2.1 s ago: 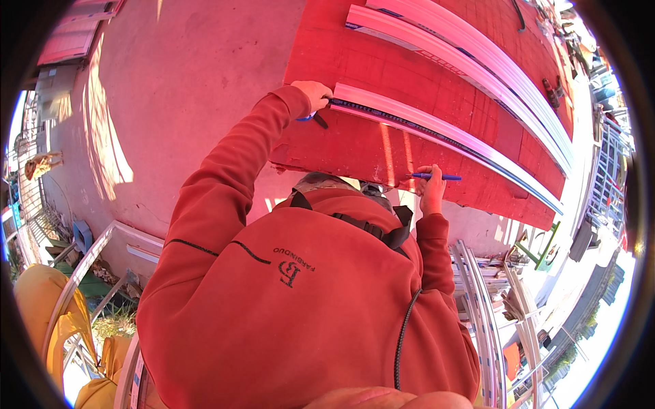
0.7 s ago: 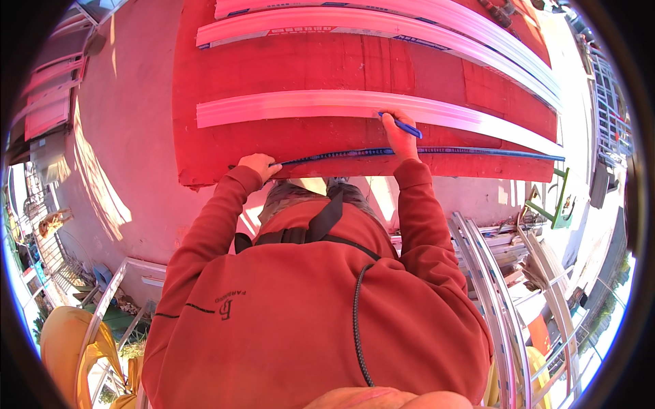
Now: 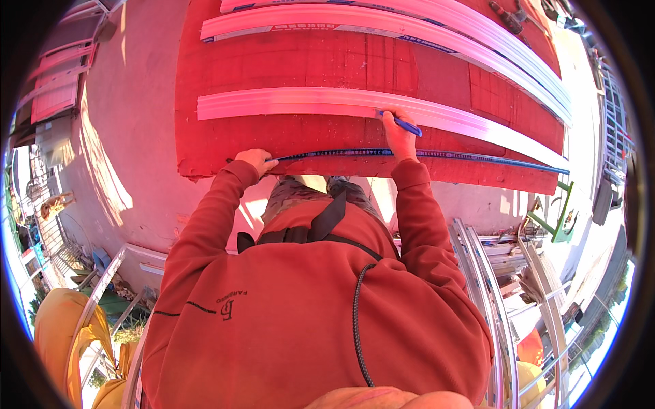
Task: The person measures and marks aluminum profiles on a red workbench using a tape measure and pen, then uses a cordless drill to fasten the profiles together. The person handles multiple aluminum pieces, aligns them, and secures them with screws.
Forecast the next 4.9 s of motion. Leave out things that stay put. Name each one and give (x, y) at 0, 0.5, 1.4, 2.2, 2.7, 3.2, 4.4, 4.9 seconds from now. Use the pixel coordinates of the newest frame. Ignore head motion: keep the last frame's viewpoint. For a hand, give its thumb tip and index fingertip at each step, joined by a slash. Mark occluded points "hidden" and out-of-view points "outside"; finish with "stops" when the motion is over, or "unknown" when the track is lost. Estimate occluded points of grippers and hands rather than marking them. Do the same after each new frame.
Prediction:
blue tape measure: (266, 165) (266, 164) (264, 164) (258, 172) (355, 159) (388, 162) (411, 152) (406, 138)
blue pen: (401, 123) (405, 123) (402, 125) (405, 155) (465, 173) (507, 166) (509, 160) (507, 148)
left hand: (277, 162)/(266, 167) (277, 161)/(266, 164) (276, 161)/(266, 166) (280, 163)/(275, 159) (381, 149)/(376, 145) (399, 146)/(388, 151) (416, 138)/(407, 137) (414, 122)/(403, 119)
right hand: (386, 114)/(381, 112) (389, 114)/(384, 113) (387, 116)/(382, 115) (388, 148)/(382, 159) (463, 163)/(455, 158) (504, 154)/(499, 156) (507, 148)/(501, 148) (503, 138)/(496, 140)

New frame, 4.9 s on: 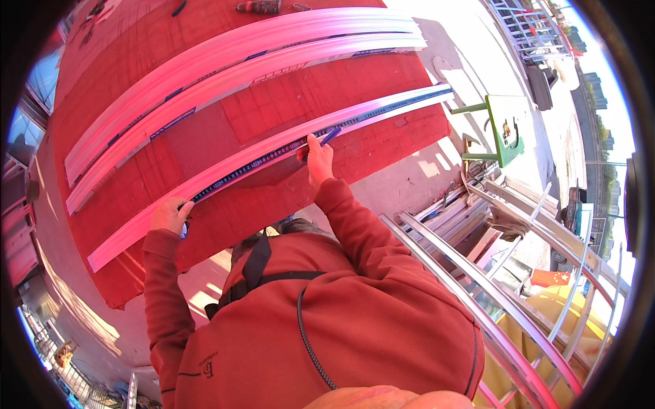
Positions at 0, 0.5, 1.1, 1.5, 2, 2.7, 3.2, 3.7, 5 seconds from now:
blue tape measure: (183, 227) (191, 214) (193, 209) (195, 209) (196, 211) (196, 212) (195, 213) (196, 213) (180, 228)
blue pen: (323, 141) (340, 145) (290, 156) (280, 160) (285, 160) (284, 160) (284, 160) (291, 163) (354, 136)
left hand: (190, 204)/(186, 205) (194, 195)/(190, 193) (195, 191)/(192, 193) (196, 191)/(194, 195) (195, 192)/(193, 193) (194, 192)/(192, 193) (195, 192)/(192, 193) (195, 192)/(192, 193) (192, 206)/(191, 209)
right hand: (311, 135)/(304, 143) (330, 135)/(316, 146) (266, 156)/(265, 151) (259, 164)/(259, 162) (264, 163)/(263, 159) (264, 163)/(263, 159) (264, 163)/(263, 159) (269, 165)/(268, 162) (340, 126)/(331, 129)

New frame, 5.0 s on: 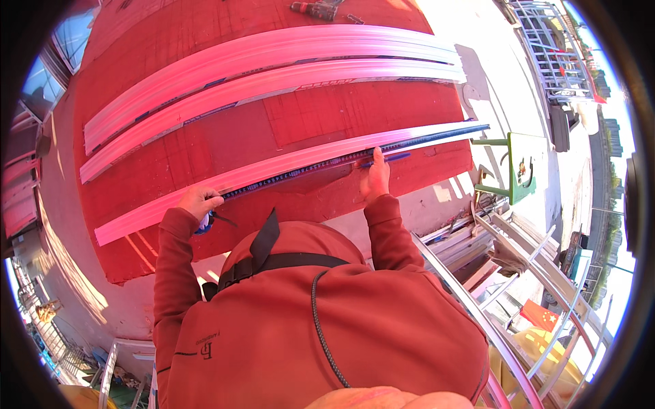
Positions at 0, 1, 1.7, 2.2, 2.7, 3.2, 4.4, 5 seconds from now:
blue tape measure: (204, 221) (178, 146) (191, 135) stops
blue pen: (387, 160) (387, 78) (365, 79) (316, 85) (292, 93) (291, 93) (291, 93) (292, 100)
left hand: (218, 201)/(216, 203) (188, 128)/(185, 129) (197, 117)/(195, 115) stops
right hand: (376, 148)/(366, 148) (375, 72)/(369, 77) (353, 69)/(340, 78) (289, 84)/(287, 78) (271, 92)/(271, 88) (270, 93)/(269, 88) (270, 95)/(269, 91) (270, 99)/(272, 97)

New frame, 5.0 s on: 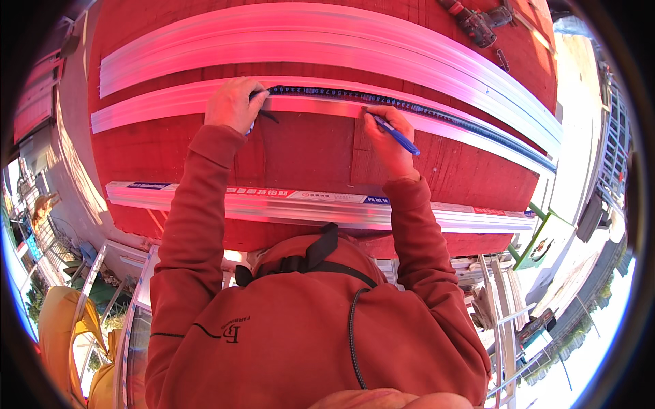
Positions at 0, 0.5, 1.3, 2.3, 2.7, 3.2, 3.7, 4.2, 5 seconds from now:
blue tape measure: (250, 124) (229, 133) (239, 64) (262, 37) stops
blue pen: (393, 132) (444, 142) (502, 86) (487, 66) (425, 50) stops
left hand: (264, 94)/(258, 91) (251, 108)/(246, 106) (268, 36)/(260, 37) (283, 17)/(282, 13) stops
right hand: (367, 116)/(370, 111) (437, 127)/(420, 131) (493, 75)/(484, 79) (476, 48)/(458, 50) (398, 32)/(398, 26) (394, 35)/(395, 31) stops

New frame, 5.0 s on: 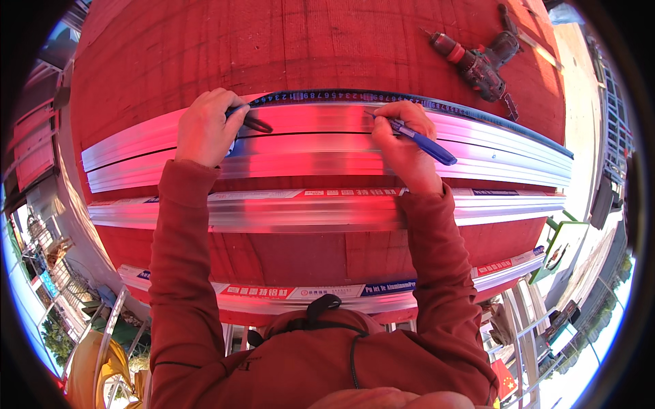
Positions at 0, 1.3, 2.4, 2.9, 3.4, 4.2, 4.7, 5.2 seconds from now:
blue tape measure: (231, 141) (210, 227) (233, 190) stops
blue pen: (416, 138) (495, 186) (479, 177) (427, 152) (415, 154) (417, 151) stops
left hand: (244, 108)/(238, 107) (236, 188)/(233, 189) (251, 162)/(243, 163) (253, 159)/(245, 159) stops
right hand: (381, 117)/(382, 116) (484, 173)/(476, 179) (465, 153)/(445, 151) (389, 144)/(383, 137) (381, 147)/(374, 142) stops

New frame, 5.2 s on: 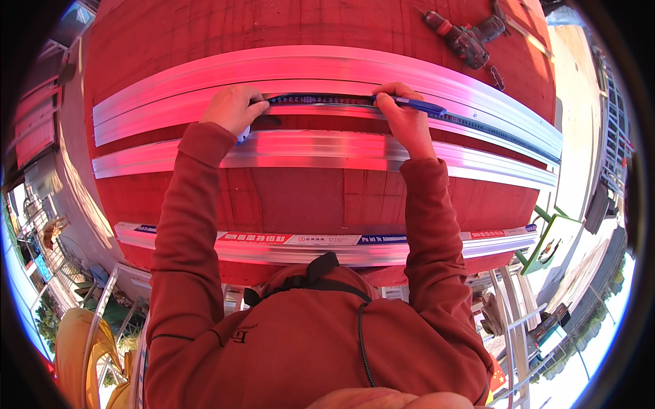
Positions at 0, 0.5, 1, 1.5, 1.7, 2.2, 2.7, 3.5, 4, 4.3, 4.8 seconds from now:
blue tape measure: (243, 132) (242, 132) (242, 132) (242, 133) (242, 133) (242, 132) (243, 128) (253, 157) (276, 253) (264, 231) (243, 182)
blue pen: (412, 103) (411, 104) (409, 105) (409, 105) (409, 105) (410, 106) (420, 190) (411, 200) (455, 261) (428, 267) (397, 297)
left hand: (263, 104)/(258, 105) (264, 105)/(259, 106) (264, 105)/(257, 106) (264, 105)/(257, 106) (264, 105)/(258, 106) (264, 105)/(259, 107) (266, 102)/(260, 103) (284, 142)/(281, 141) (306, 250)/(303, 248) (288, 222)/(281, 217) (287, 194)/(282, 166)
right hand: (381, 97)/(374, 95) (380, 96)/(374, 94) (377, 96)/(372, 95) (378, 97)/(373, 95) (377, 96)/(372, 95) (377, 97)/(372, 95) (398, 174)/(387, 176) (396, 190)/(385, 183) (446, 248)/(437, 238) (415, 258)/(408, 249) (389, 287)/(387, 279)

